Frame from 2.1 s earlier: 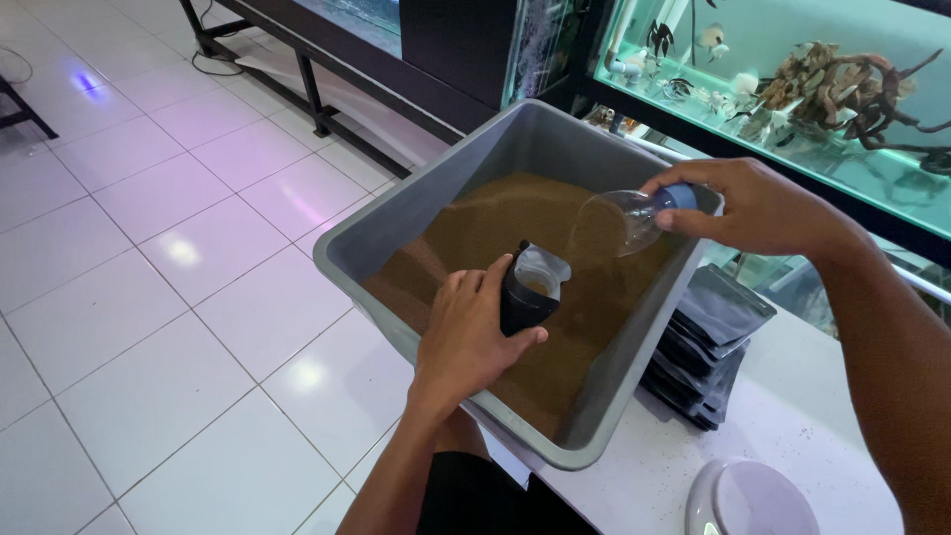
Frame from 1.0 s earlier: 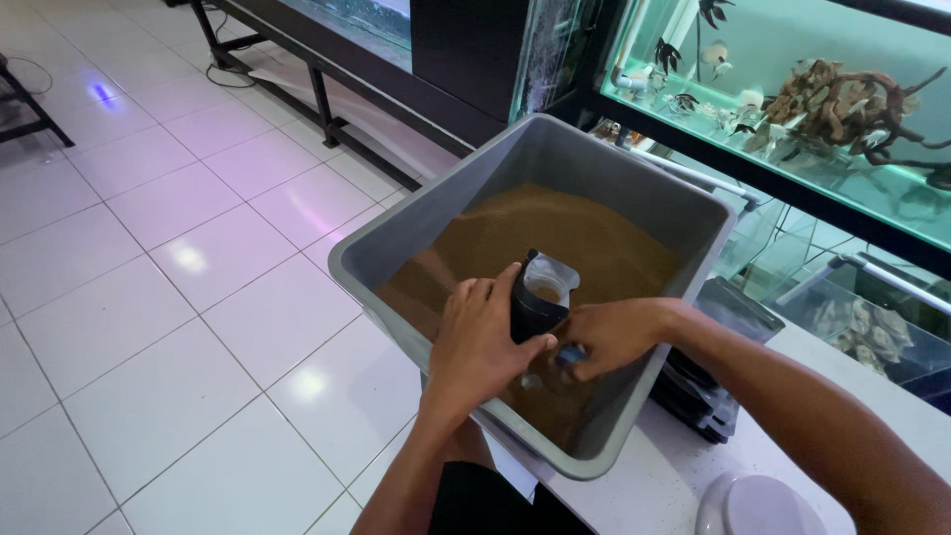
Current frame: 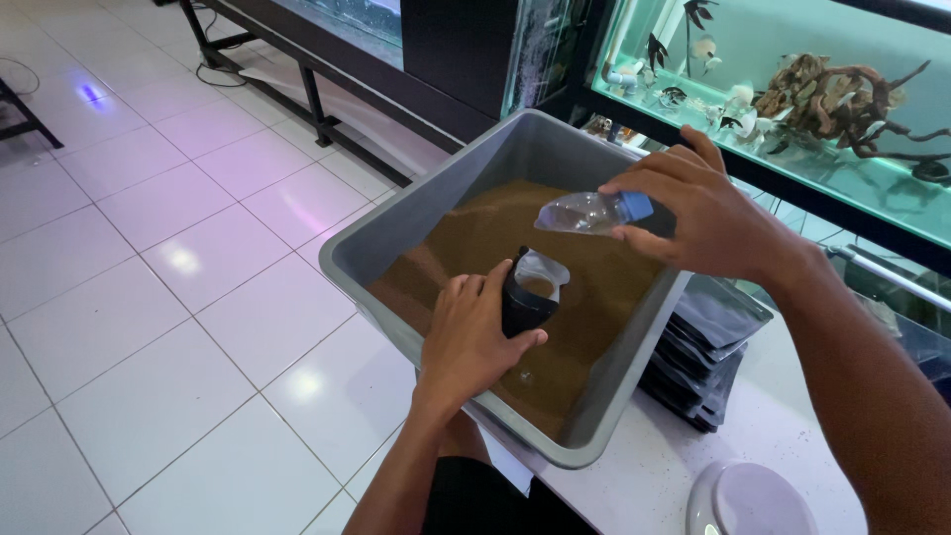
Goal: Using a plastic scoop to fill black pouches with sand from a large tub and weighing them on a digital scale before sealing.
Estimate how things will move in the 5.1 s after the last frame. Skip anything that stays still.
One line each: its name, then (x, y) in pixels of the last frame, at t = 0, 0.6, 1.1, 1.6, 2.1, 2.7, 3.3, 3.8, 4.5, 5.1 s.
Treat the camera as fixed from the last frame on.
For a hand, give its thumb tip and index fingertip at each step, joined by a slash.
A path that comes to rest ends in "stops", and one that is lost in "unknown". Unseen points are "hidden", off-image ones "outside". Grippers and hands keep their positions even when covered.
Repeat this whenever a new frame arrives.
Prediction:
black stand-up pouch: (530, 296) (527, 294) (531, 294) (532, 292) (519, 291) (664, 312) outside outside outside outside
clear plastic bottle scoop with blue cap: (593, 213) (534, 366) (626, 240) (607, 204) (547, 374) stops
left hand: (547, 337)/(510, 262) (543, 335)/(506, 258) (545, 340)/(509, 262) (548, 332)/(511, 260) (563, 310)/(500, 240) (619, 274)/(629, 250) (905, 487)/(911, 472) outside outside outside
right hand: (622, 235)/(603, 196) (536, 392)/(536, 377) (644, 241)/(641, 227) (627, 228)/(620, 188) (536, 362)/(552, 314) (696, 349)/(702, 354) outside outside outside outside

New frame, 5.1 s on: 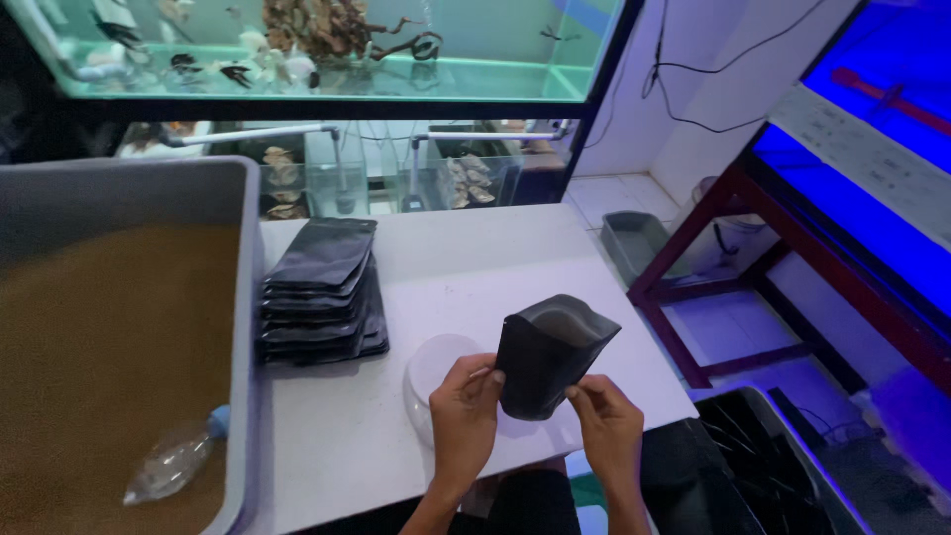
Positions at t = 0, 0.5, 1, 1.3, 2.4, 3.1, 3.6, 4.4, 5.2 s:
black stand-up pouch: (547, 357) (469, 342) (464, 344) (464, 344) (456, 345) (330, 344) (290, 347) (304, 340) (437, 335)
left hand: (499, 371)/(503, 361) (426, 368)/(427, 351) (377, 391)/(376, 374) (379, 395)/(384, 380) (411, 363)/(414, 360) (316, 385)/(298, 374) (298, 386)/(288, 361) (308, 389)/(291, 362) (384, 358)/(399, 340)
right hand: (569, 388)/(569, 391) (494, 364)/(491, 362) (510, 367)/(513, 342) (496, 377)/(505, 348) (480, 380)/(480, 371) (398, 400)/(415, 314) (367, 375)/(363, 280) (379, 371)/(384, 285) (430, 401)/(444, 359)

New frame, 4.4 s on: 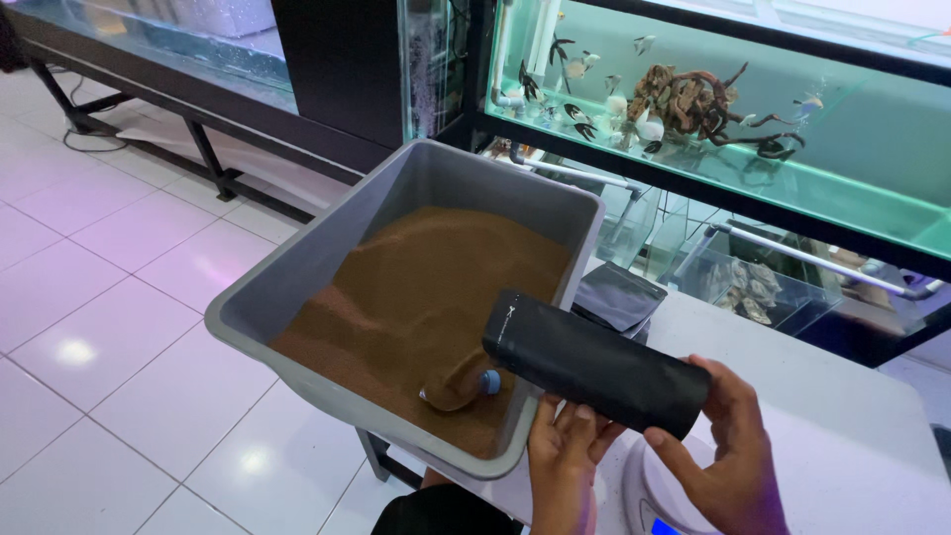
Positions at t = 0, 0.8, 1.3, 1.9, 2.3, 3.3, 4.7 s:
black stand-up pouch: (594, 364) (700, 435) (730, 468) (725, 466) (725, 466) (695, 427) (583, 368)
left hand: (586, 407)/(576, 375) (653, 424)/(669, 416) (684, 452)/(697, 443) (658, 447)/(666, 426) (662, 464)/(670, 436) (648, 440)/(640, 444) (583, 421)/(577, 378)
right hand: (651, 434)/(698, 363) (657, 490)/(688, 461) (685, 514)/(715, 491) outside/(773, 501) (737, 531)/(741, 505) (661, 522)/(746, 490) (646, 445)/(689, 358)

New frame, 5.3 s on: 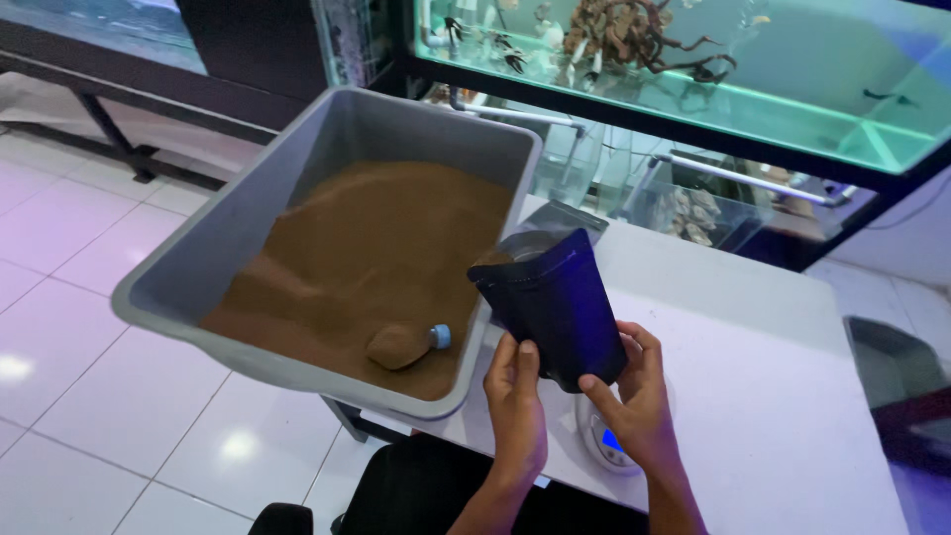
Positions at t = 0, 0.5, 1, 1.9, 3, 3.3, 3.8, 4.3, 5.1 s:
black stand-up pouch: (556, 306) (667, 356) (669, 373) (666, 371) (594, 329) (565, 303) (540, 285) (527, 284) (553, 304)
left hand: (529, 340)/(543, 322) (622, 354)/(633, 336) (625, 366)/(632, 341) (626, 368)/(622, 333) (552, 346)/(548, 347) (533, 338)/(532, 302) (525, 336)/(529, 311) (523, 334)/(524, 306) (522, 331)/(527, 303)
right hand: (584, 377)/(617, 327) (638, 405)/(673, 368) (651, 419)/(691, 379) (696, 421)/(704, 398) (615, 408)/(686, 348) (614, 374)/(677, 314) (599, 336)/(641, 258) (591, 332)/(622, 247) (582, 372)/(618, 314)

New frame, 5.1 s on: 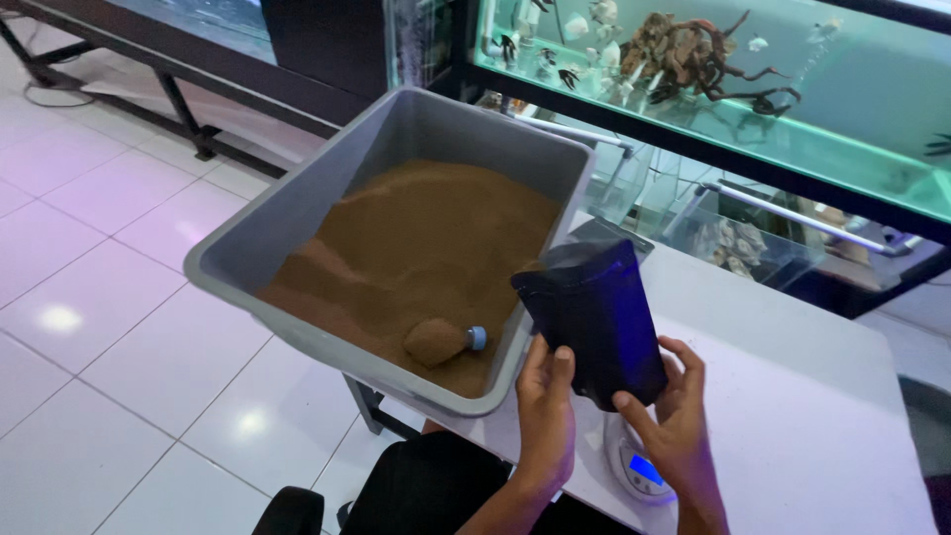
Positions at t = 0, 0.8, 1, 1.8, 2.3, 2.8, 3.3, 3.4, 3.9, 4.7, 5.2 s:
black stand-up pouch: (597, 322) (716, 399) (714, 400) (716, 404) (728, 394) (621, 264) (408, 224) (393, 226) (383, 238) (435, 260) (429, 253)
clear plastic bottle scoop with blue cap: (443, 340) (443, 340) (443, 340) (443, 340) (443, 340) (443, 340) (443, 340) (443, 340) (454, 319) (497, 190) (503, 191)
left hand: (567, 346)/(574, 318) (677, 382)/(689, 363) (671, 383)/(678, 355) (678, 386)/(680, 353) (690, 379)/(704, 361) (692, 337)/(561, 201) (455, 256)/(361, 164) (435, 256)/(347, 174) (419, 266)/(336, 197) (452, 303)/(398, 219) (451, 295)/(385, 214)
right hand: (619, 395)/(663, 341) (678, 440)/(716, 407) (697, 449)/(748, 412) (747, 448)/(778, 424) (744, 430)/(746, 430) (646, 333)/(639, 336) (483, 309)/(491, 305) (488, 328)/(478, 307) (472, 334)/(474, 318) (545, 195)/(544, 170) (544, 191)/(542, 180)

